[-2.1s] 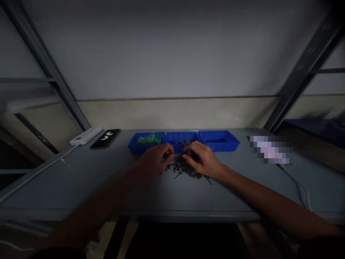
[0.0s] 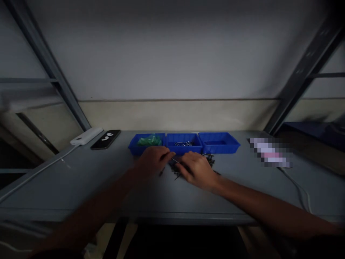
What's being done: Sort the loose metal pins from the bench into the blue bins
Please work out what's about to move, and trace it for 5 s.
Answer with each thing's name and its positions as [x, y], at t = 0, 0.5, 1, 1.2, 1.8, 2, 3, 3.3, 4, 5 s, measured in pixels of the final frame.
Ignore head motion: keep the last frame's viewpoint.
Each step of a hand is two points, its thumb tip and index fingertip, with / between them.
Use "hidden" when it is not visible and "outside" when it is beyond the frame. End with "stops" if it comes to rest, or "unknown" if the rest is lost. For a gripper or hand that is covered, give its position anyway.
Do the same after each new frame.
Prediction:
thin metal pin: [176, 161] [183, 154] [185, 151] [186, 150] [182, 154] [195, 139] [210, 136] hidden hidden hidden
right hand: [178, 166]/[179, 166] [187, 155]/[187, 158] [187, 154]/[188, 158] [188, 151]/[191, 159] [187, 154]/[186, 155] [199, 139]/[199, 143] [213, 131]/[211, 133] [212, 130]/[211, 130] [184, 159]/[184, 159] [185, 157]/[185, 156]

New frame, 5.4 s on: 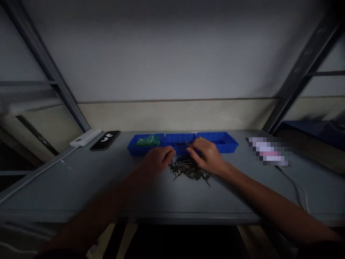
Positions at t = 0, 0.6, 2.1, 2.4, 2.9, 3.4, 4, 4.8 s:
thin metal pin: [183, 150] [209, 128] hidden hidden hidden hidden hidden hidden
left hand: [175, 153]/[173, 158] [167, 166]/[169, 167] [177, 156]/[178, 158] [177, 156]/[178, 154] [178, 154]/[178, 154] [180, 155]/[179, 155] [179, 155]/[179, 151] [180, 155]/[179, 156]
right hand: [189, 150]/[189, 153] [214, 126]/[214, 127] [185, 156]/[184, 157] [185, 155]/[185, 159] [186, 154]/[186, 155] [187, 157]/[186, 155] [187, 154]/[186, 154] [187, 155]/[186, 151]

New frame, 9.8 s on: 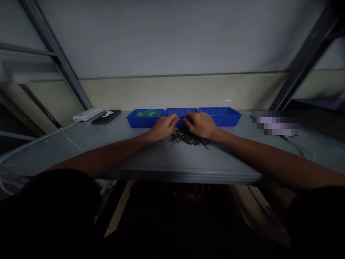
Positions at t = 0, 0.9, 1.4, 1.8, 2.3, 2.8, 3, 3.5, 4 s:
thin metal pin: [181, 119] [186, 114] [213, 96] [215, 102] [214, 103] hidden hidden hidden hidden
left hand: [178, 120]/[179, 123] [180, 125]/[180, 127] [176, 132]/[176, 133] [176, 134]/[175, 135] [177, 133]/[173, 136] [177, 133]/[173, 135] [177, 129]/[174, 132] [174, 119]/[172, 125] [177, 119]/[176, 121]
right hand: [185, 120]/[186, 121] [189, 111]/[191, 114] [218, 91]/[217, 92] [217, 96]/[217, 97] [216, 97]/[216, 97] [215, 97]/[215, 97] [209, 100]/[207, 101] [183, 125]/[181, 122] [184, 119]/[183, 120]

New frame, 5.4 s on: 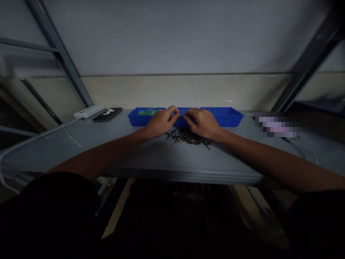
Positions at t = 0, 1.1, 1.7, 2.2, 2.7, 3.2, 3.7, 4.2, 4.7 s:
thin metal pin: [182, 116] [182, 117] [182, 117] [182, 116] [182, 115] [181, 115] [183, 115] [182, 115] [193, 108]
left hand: [178, 115]/[178, 118] [179, 120]/[180, 118] [179, 117]/[180, 120] [178, 118]/[178, 117] [179, 116]/[179, 117] [178, 116]/[179, 117] [178, 117]/[178, 116] [177, 116]/[179, 118] [184, 131]/[182, 128]
right hand: [185, 118]/[185, 120] [186, 117]/[186, 118] [186, 118]/[185, 118] [186, 116]/[186, 117] [186, 116]/[185, 117] [186, 116]/[185, 115] [187, 114]/[187, 117] [187, 116]/[185, 117] [198, 106]/[195, 106]

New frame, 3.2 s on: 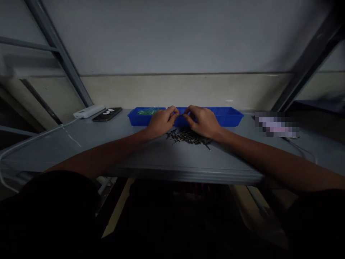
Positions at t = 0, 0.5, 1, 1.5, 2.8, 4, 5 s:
thin metal pin: [181, 114] [183, 115] [182, 114] [193, 108] hidden hidden hidden
left hand: [178, 115]/[179, 116] [178, 117]/[178, 115] [177, 115]/[179, 117] [184, 130]/[182, 128] [173, 132]/[182, 132] [178, 121]/[178, 118] [179, 119]/[178, 117]
right hand: [186, 116]/[185, 115] [187, 114]/[187, 117] [186, 115]/[184, 116] [197, 106]/[195, 106] [220, 104]/[220, 102] [187, 119]/[187, 121] [185, 116]/[187, 121]

